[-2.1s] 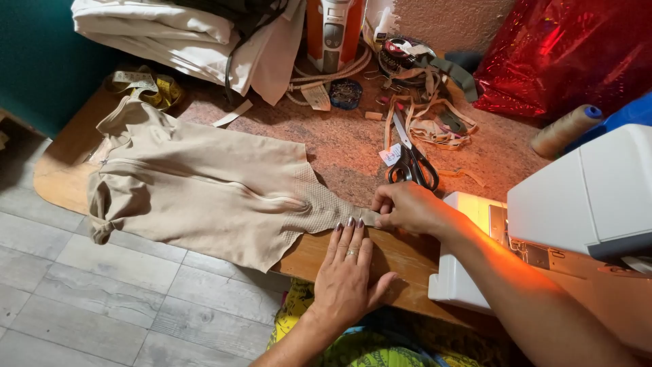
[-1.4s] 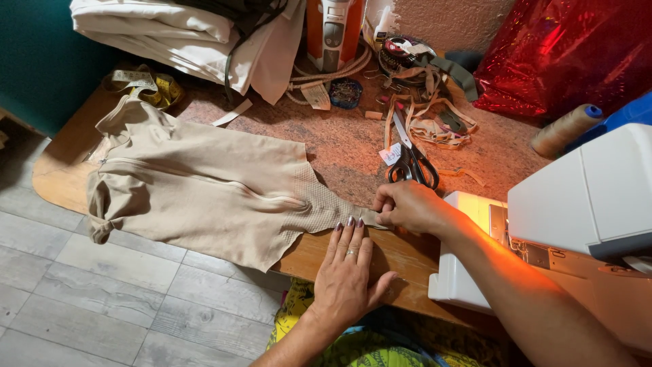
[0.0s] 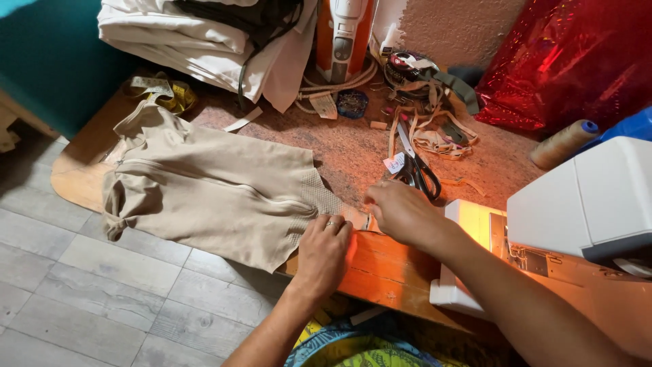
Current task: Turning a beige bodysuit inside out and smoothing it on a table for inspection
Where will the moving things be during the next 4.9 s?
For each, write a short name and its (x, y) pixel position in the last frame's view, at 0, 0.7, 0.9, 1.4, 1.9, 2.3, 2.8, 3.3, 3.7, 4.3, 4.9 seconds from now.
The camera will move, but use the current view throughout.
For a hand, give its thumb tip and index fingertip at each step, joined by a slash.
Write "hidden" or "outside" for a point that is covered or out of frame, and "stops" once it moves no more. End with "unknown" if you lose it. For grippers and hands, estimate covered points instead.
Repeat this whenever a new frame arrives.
left hand: (348, 236)/(349, 229) (358, 237)/(354, 232) (363, 240)/(357, 232) (366, 243)/(362, 233) (370, 248)/(367, 232) (370, 248)/(366, 232) (374, 251)/(369, 236) (375, 252)/(372, 234) (374, 251)/(366, 233) (373, 247)/(367, 232) (366, 259)/(368, 231)
right hand: (371, 211)/(373, 209) (361, 194)/(370, 214) (365, 198)/(383, 221) (368, 205)/(377, 223) (383, 232)/(388, 218) (386, 232)/(388, 219) (390, 230)/(389, 219) (379, 226)/(376, 219) (373, 223)/(370, 215) (358, 204)/(378, 219) (356, 207)/(373, 225)

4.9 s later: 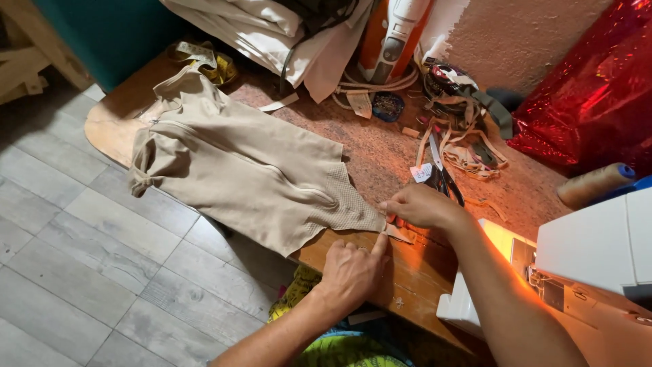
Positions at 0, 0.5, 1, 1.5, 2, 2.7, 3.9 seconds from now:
left hand: (377, 259)/(384, 233) (374, 260)/(384, 230) (373, 261)/(384, 233) (388, 259)/(385, 233) (382, 260)/(385, 232) (382, 259)/(385, 232) (388, 259)/(369, 225)

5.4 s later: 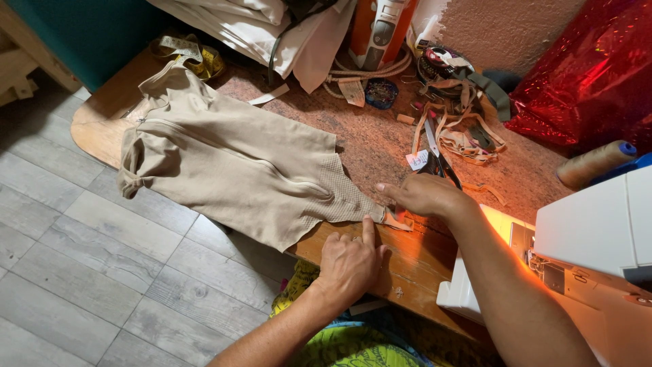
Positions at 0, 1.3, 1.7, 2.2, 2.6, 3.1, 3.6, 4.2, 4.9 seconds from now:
left hand: (386, 249)/(366, 217) (386, 249)/(366, 216) (385, 249)/(366, 217) (386, 248)/(366, 217) (358, 219)/(364, 205) (354, 207)/(352, 204) (343, 190)/(345, 189) (280, 165)/(283, 162) (198, 159)/(197, 159)
right hand: (376, 185)/(399, 217) (372, 206)/(412, 211) (377, 205)/(411, 211) (387, 215)/(407, 219) (401, 215)/(405, 204) (388, 199)/(377, 202) (375, 218)/(372, 203) (379, 216)/(380, 214) (353, 215)/(356, 202)

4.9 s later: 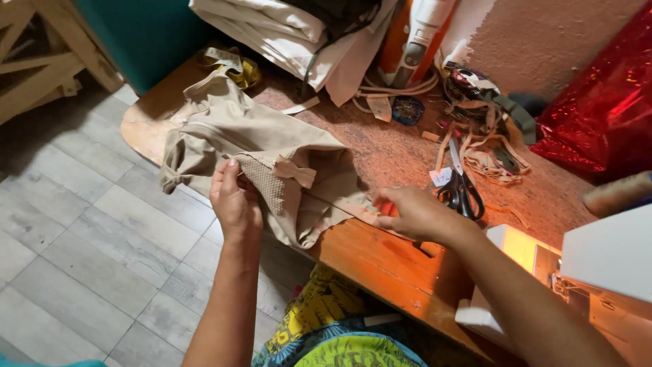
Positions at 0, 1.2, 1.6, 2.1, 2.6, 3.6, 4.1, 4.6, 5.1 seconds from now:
beige bodysuit: (260, 163) (262, 163) (262, 159) (251, 155) (246, 158) (258, 161) (276, 165) (285, 122) (346, 103)
left hand: (233, 162)/(233, 162) (364, 225)/(347, 182) (322, 174)/(329, 178) (233, 169)/(296, 162) (267, 184)/(307, 157) (345, 191)/(342, 185) (301, 126)/(308, 121) (253, 31)/(248, 37) (301, 37)/(294, 39)
right hand: (376, 227)/(378, 213) (353, 170)/(360, 157) (361, 156)/(352, 153) (322, 208)/(324, 183) (345, 162)/(347, 171) (363, 205)/(365, 199) (350, 207)/(349, 198) (334, 168)/(335, 132) (443, 86)/(446, 68)

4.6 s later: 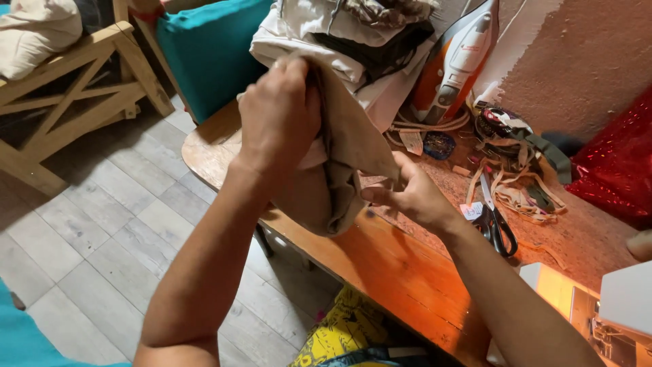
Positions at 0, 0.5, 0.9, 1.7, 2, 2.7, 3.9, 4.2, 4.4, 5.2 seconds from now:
beige bodysuit: (326, 153) (381, 138) (398, 186) (407, 224) (409, 204) (394, 238) (367, 224) (362, 224) (365, 226) (369, 204)
left hand: (306, 78)/(301, 83) (347, 83)/(340, 85) (382, 134)/(374, 154) (492, 300)/(500, 271) (466, 311)/(483, 282) (425, 332)/(381, 308) (312, 274)/(305, 272) (352, 295)/(365, 320) (366, 294)/(376, 307) (420, 245)/(412, 233)
right hand: (368, 195)/(368, 163) (471, 128)/(474, 112) (457, 160)/(473, 122) (410, 228)/(407, 218) (400, 255)/(395, 243) (394, 319)/(386, 302) (396, 356)/(400, 356) (409, 313)/(410, 282) (413, 327)/(411, 304) (451, 261)/(442, 233)

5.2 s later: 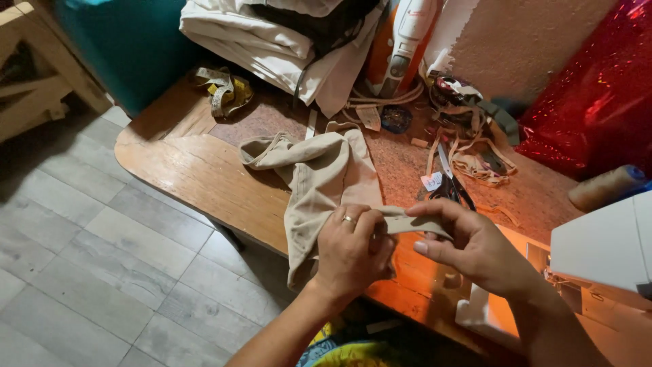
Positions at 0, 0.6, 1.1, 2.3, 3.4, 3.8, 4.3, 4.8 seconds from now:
left hand: (387, 231)/(378, 220) (379, 233)/(380, 237) (352, 218)/(362, 220) (365, 238)/(347, 227) (341, 216)/(344, 214) (336, 209)/(341, 203) (338, 218)/(325, 221) (369, 342)/(368, 336)
right hand: (419, 243)/(408, 216) (384, 195)/(380, 173) (358, 221)/(351, 217) (369, 227)/(369, 224) (352, 217)/(353, 215) (360, 224)/(356, 221) (435, 179)/(419, 157) (369, 241)/(363, 237)

